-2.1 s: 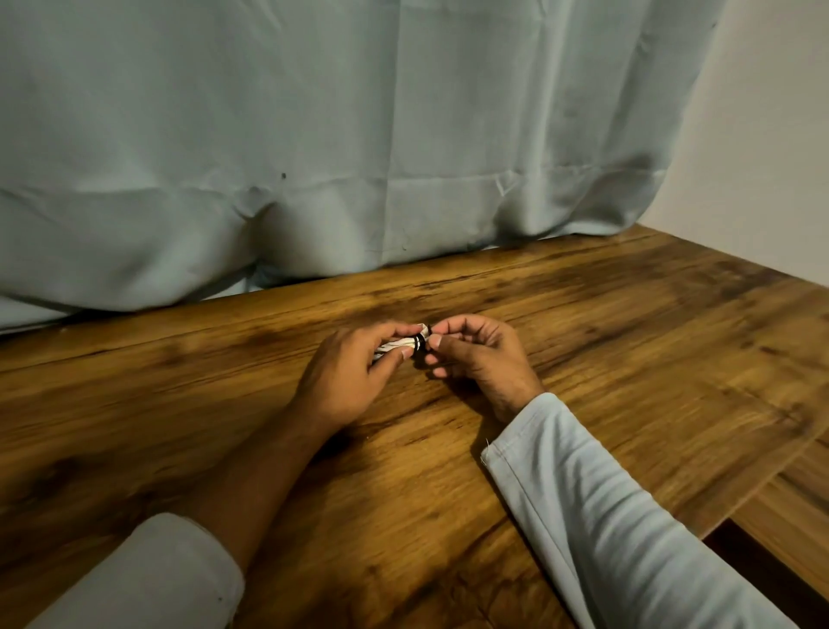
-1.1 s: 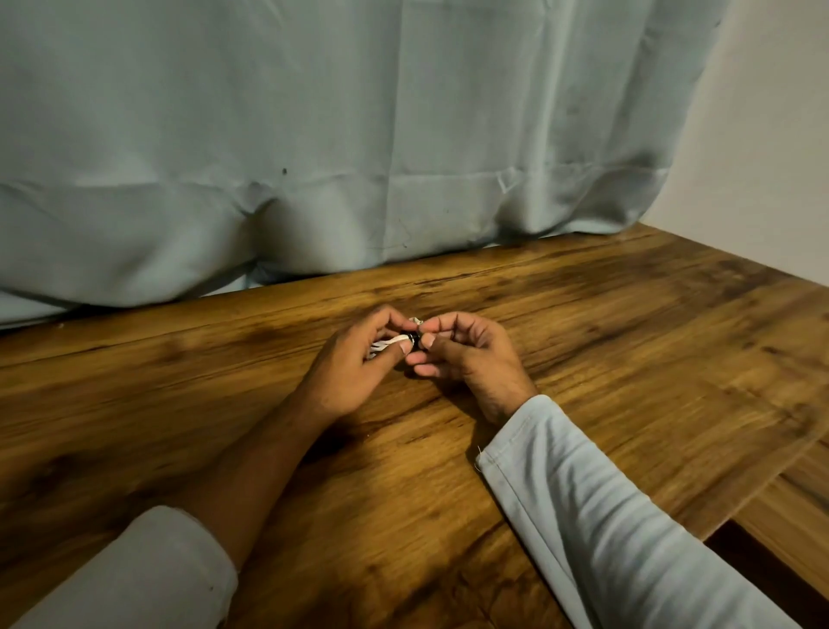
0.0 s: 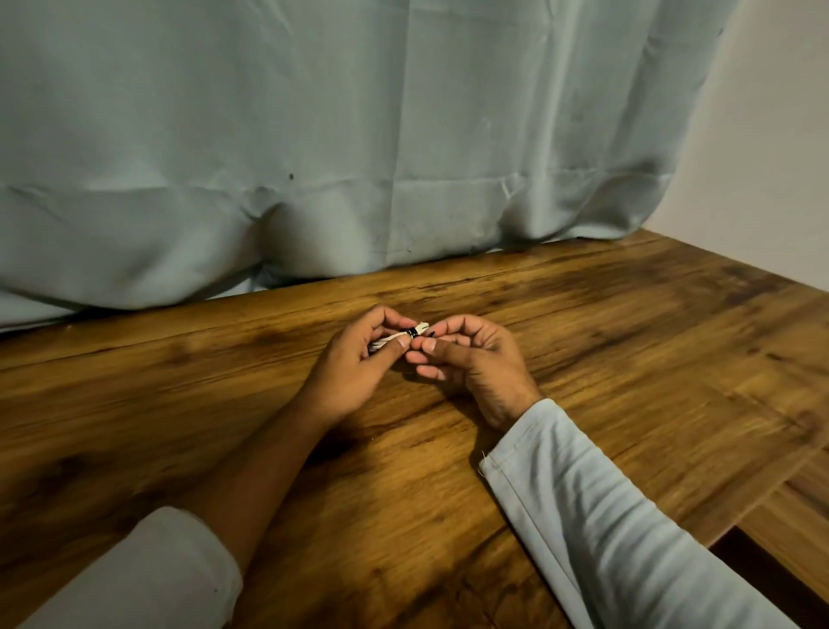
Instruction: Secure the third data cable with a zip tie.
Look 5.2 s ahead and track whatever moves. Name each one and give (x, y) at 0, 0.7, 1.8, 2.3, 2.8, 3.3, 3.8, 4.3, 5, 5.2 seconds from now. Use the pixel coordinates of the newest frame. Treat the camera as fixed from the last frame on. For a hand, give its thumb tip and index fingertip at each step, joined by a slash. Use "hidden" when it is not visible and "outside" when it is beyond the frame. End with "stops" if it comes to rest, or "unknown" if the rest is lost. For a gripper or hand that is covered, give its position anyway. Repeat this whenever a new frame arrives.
left hand: (405, 340)/(414, 329) (410, 347)/(417, 331) (413, 364)/(424, 343) (415, 363)/(422, 344) (412, 359)/(420, 338) (411, 360)/(418, 338) (412, 356)/(403, 343) stops
right hand: (423, 347)/(423, 334) (433, 345)/(429, 336) (439, 359)/(430, 358) (442, 354)/(436, 344) (434, 349)/(430, 344) (430, 346)/(426, 342) (429, 349)/(422, 342) (427, 357)/(426, 342) (429, 343)/(433, 336) (427, 344)/(433, 338)

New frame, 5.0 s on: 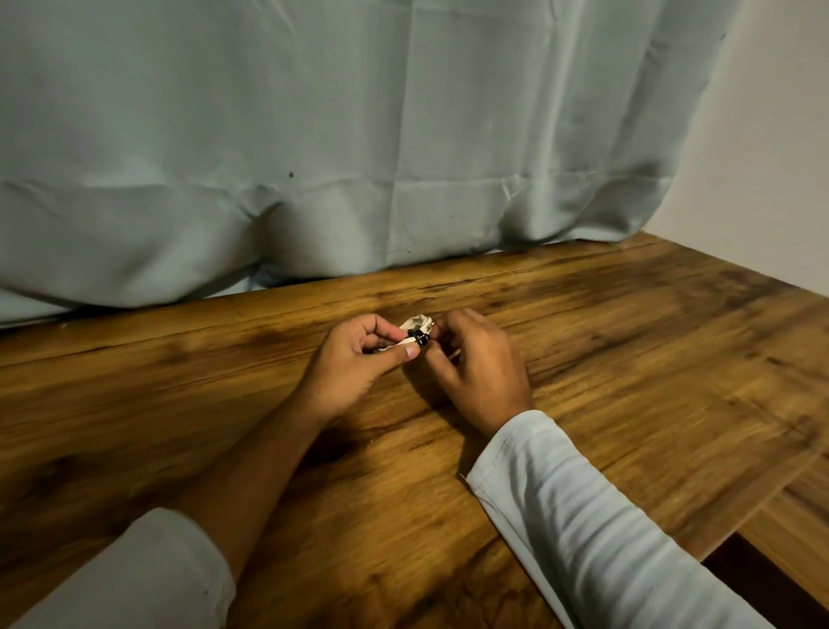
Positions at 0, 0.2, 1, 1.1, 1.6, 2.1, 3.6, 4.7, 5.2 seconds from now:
coiled white data cable with black tie: (408, 333) (408, 336) (407, 334) (407, 336) (408, 344) (409, 344) (409, 347) (403, 349) (428, 353)
left hand: (414, 352)/(406, 340) (415, 353)/(406, 342) (412, 364)/(404, 358) (413, 365)/(406, 356) (405, 358)/(406, 358) (402, 351)/(405, 349) (400, 349)/(399, 346) (383, 333)/(382, 336) (407, 354)/(413, 320)
right hand: (429, 345)/(433, 338) (427, 346)/(433, 340) (425, 362)/(425, 352) (426, 363)/(424, 356) (422, 372)/(411, 339) (413, 369)/(411, 351) (411, 372)/(410, 357) (401, 369)/(405, 354) (443, 341)/(444, 330)

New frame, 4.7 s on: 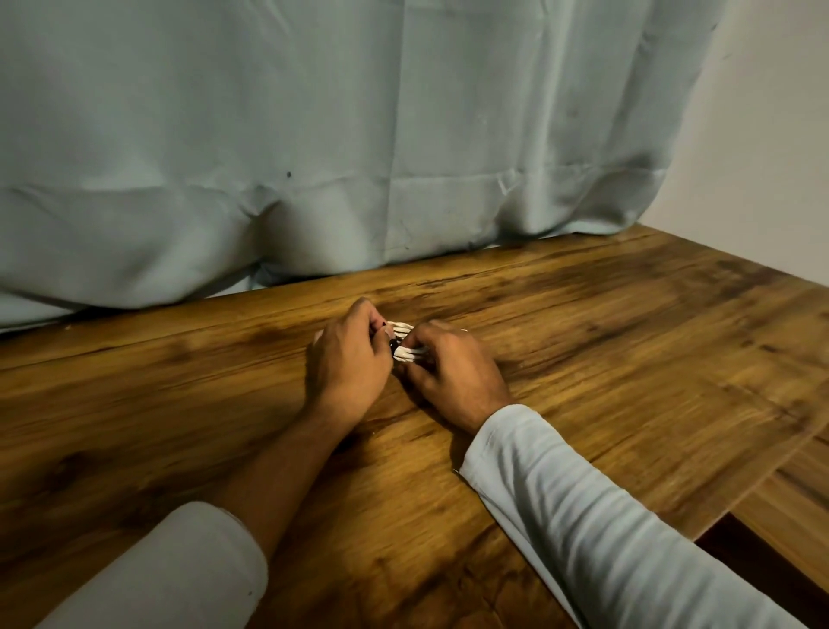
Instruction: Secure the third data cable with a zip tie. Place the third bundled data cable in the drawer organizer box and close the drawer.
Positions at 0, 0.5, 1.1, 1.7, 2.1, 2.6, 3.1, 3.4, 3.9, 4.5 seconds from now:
coiled white data cable with black tie: (403, 342) (427, 346) (528, 369) outside outside outside outside outside outside outside
left hand: (383, 327)/(382, 331) (407, 347)/(412, 314) (501, 364)/(494, 340) outside outside outside outside outside outside unknown
right hand: (401, 362)/(405, 348) (442, 334)/(442, 323) (547, 371)/(547, 359) outside outside outside outside outside outside unknown

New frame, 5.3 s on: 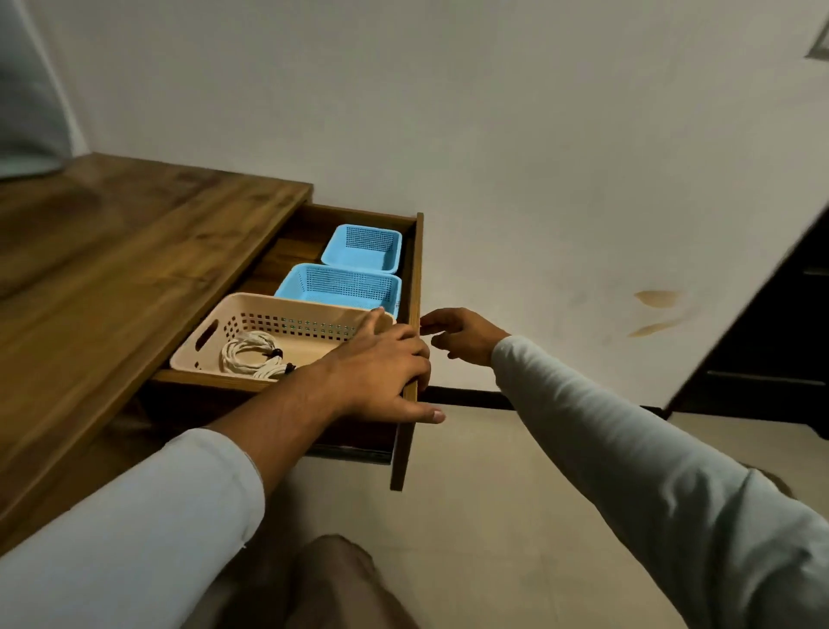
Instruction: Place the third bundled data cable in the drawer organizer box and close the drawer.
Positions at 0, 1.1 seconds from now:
wooden drawer: (311, 324) (214, 304)
left hand: (446, 407)/(422, 386) (189, 395)/(171, 374)
right hand: (437, 342)/(421, 323) (225, 323)/(209, 312)

